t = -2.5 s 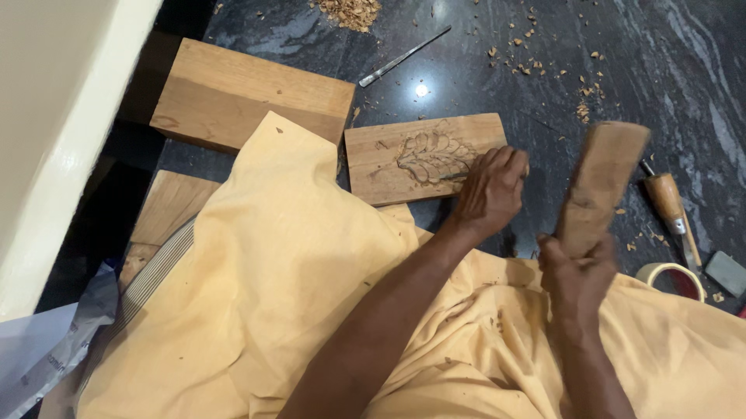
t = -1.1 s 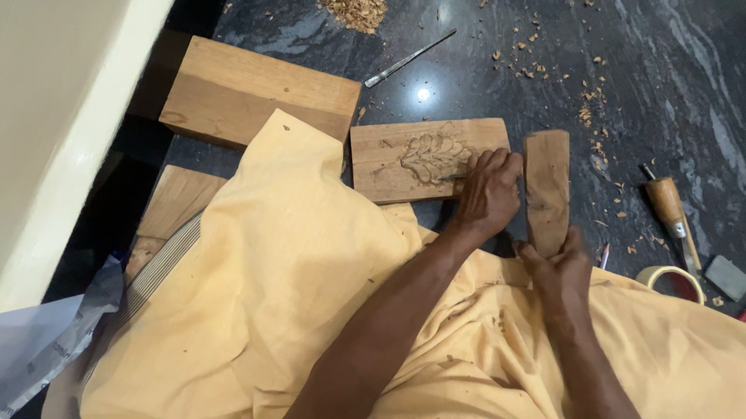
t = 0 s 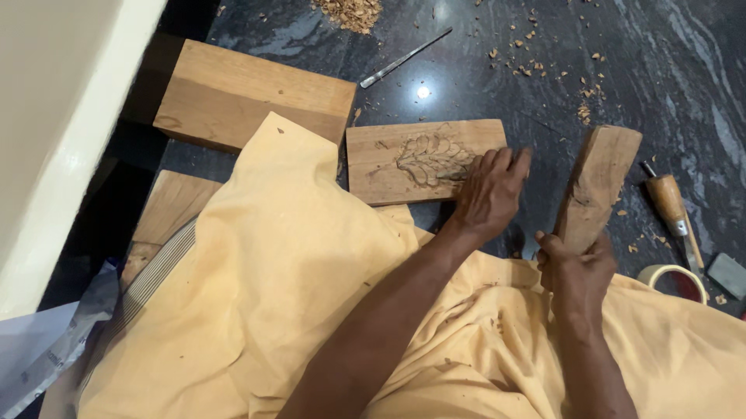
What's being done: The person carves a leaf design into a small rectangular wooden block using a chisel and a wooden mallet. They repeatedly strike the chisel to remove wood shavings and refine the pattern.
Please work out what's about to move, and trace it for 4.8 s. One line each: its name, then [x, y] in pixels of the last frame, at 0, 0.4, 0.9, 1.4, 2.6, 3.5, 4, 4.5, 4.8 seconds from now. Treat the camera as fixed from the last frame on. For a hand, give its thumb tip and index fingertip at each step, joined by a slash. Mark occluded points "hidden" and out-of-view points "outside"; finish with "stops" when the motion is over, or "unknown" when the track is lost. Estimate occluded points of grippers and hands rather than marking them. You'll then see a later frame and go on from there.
wooden mallet: [593, 196] [594, 192] [550, 190] [551, 189] [569, 180] [602, 180] stops
left hand: [519, 175]/[526, 147] [519, 174]/[521, 165] [512, 171]/[515, 166] [513, 175]/[515, 167] [502, 170]/[507, 165] [519, 173]/[528, 152] [513, 170]/[518, 161] stops
right hand: [541, 234]/[565, 230] [538, 233]/[565, 227] [522, 237]/[545, 219] [522, 236]/[540, 219] [525, 230]/[551, 213] [545, 226]/[568, 217] stops

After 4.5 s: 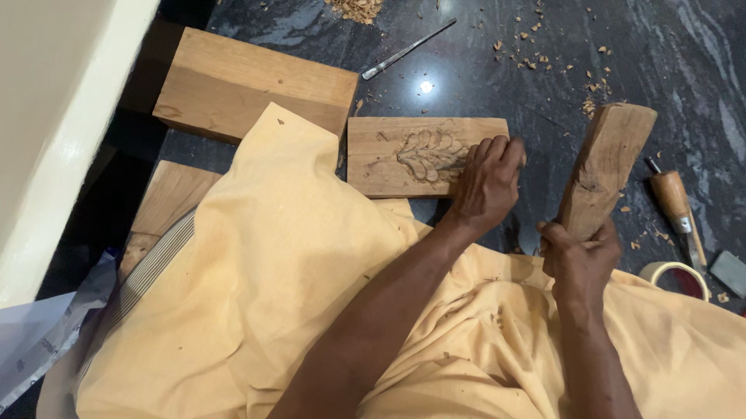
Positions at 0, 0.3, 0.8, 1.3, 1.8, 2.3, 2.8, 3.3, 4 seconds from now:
wooden mallet: [601, 176] [602, 175] [561, 174] [549, 178] [572, 166] [595, 156] [537, 159] [593, 161] [592, 162]
small wooden-handled chisel: [486, 158] [486, 158] [484, 159] [480, 159] [479, 154] [475, 149] [465, 149] [480, 157] [479, 155]
left hand: [513, 164]/[520, 154] [514, 163]/[520, 152] [510, 163]/[515, 158] [506, 162]/[512, 157] [507, 159]/[510, 152] [505, 151]/[508, 146] [493, 146]/[498, 138] [514, 158]/[521, 155] [509, 156]/[515, 156]
right hand: [543, 225]/[570, 214] [544, 223]/[568, 214] [531, 230]/[553, 202] [521, 225]/[552, 209] [527, 219]/[549, 206] [538, 205]/[566, 194] [525, 214]/[555, 200] [542, 212]/[574, 198] [540, 213]/[577, 195]

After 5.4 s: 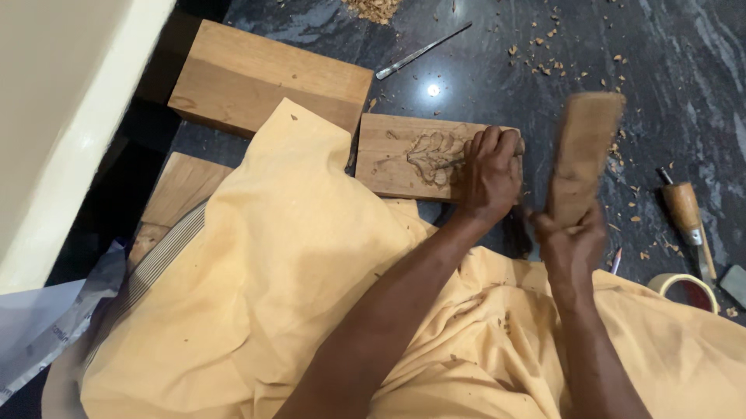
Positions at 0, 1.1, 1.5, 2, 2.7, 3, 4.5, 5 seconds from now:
wooden mallet: [582, 163] [584, 165] [591, 162] [584, 156] [595, 163] [562, 162] [565, 157] [584, 160]
small wooden-handled chisel: [480, 156] [481, 156] [480, 155] [474, 152] [481, 155] [478, 154] [470, 152] [466, 150]
left hand: [515, 157]/[517, 149] [515, 155]/[517, 152] [512, 158]/[514, 149] [504, 156]/[508, 147] [512, 158]/[516, 151] [511, 159]/[515, 148] [500, 154]/[505, 136] [497, 148]/[502, 125]

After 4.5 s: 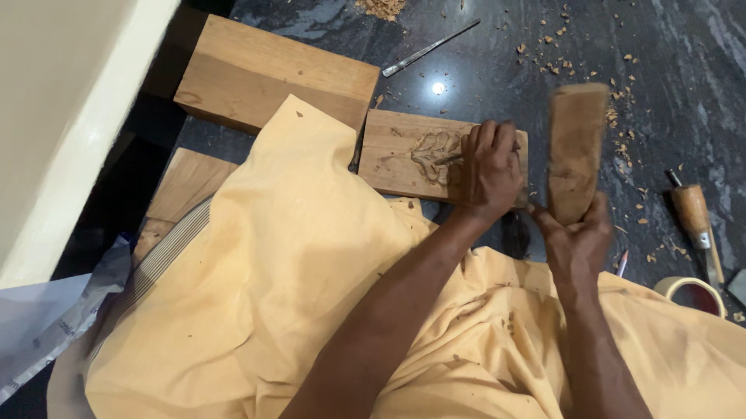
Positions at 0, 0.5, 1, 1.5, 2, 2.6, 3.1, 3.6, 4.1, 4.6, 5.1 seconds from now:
wooden mallet: [575, 157] [594, 160] [595, 131] [599, 136] [591, 216] [593, 217] [600, 221] [593, 216] [604, 187] [513, 126] [589, 129]
small wooden-handled chisel: [477, 151] [473, 149] [473, 146] [489, 149] [425, 124] [434, 142] [414, 138] [414, 140] [429, 150] [431, 154] [417, 147]
left hand: [508, 154]/[514, 135] [505, 147]/[510, 124] [500, 145]/[507, 130] [518, 150]/[525, 127] [445, 126]/[448, 115] [447, 152]/[441, 151] [427, 146]/[428, 147] [430, 149]/[431, 147] [436, 158]/[441, 160] [438, 159]/[443, 162] [433, 153]/[433, 154]
right hand: [533, 206]/[567, 194] [544, 209]/[581, 196] [540, 183]/[579, 165] [552, 196]/[593, 172] [548, 249]/[564, 247] [548, 253]/[563, 255] [551, 257]/[569, 247] [545, 254]/[563, 244] [553, 246]/[601, 240] [525, 197]/[581, 173] [554, 206]/[624, 186]

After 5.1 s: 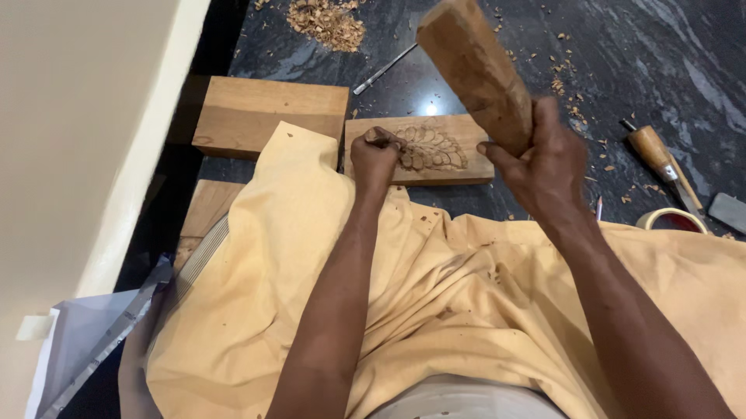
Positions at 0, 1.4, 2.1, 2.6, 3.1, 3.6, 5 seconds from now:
wooden mallet: [481, 79] [410, 138] [463, 67] [459, 62] [454, 85] [452, 71] [476, 81]
right hand: [480, 146]/[521, 114] [460, 150]/[456, 130] [471, 133]/[510, 97] [460, 125]/[503, 87] [467, 149]/[498, 116] [462, 132]/[499, 101] [473, 150]/[512, 120]

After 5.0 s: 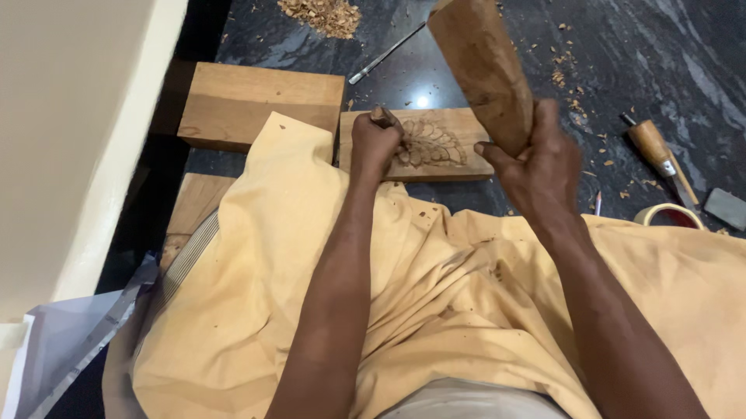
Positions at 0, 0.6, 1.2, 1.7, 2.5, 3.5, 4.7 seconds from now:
wooden mallet: [486, 76] [465, 71] [519, 127] [527, 117] [507, 66] [447, 54] [505, 38]
small wooden-handled chisel: [386, 123] [399, 125] [384, 116] [391, 116] [382, 121] [400, 119] [406, 122]
left hand: [399, 127]/[401, 129] [407, 134]/[408, 134] [400, 128]/[400, 123] [405, 133]/[406, 129] [400, 134]/[403, 132] [405, 138]/[411, 135] [410, 141]/[414, 137]
right hand: [480, 149]/[523, 118] [461, 139]/[507, 113] [504, 189]/[541, 168] [507, 182]/[549, 162] [492, 138]/[531, 108] [484, 101]/[494, 102] [476, 86]/[518, 41]

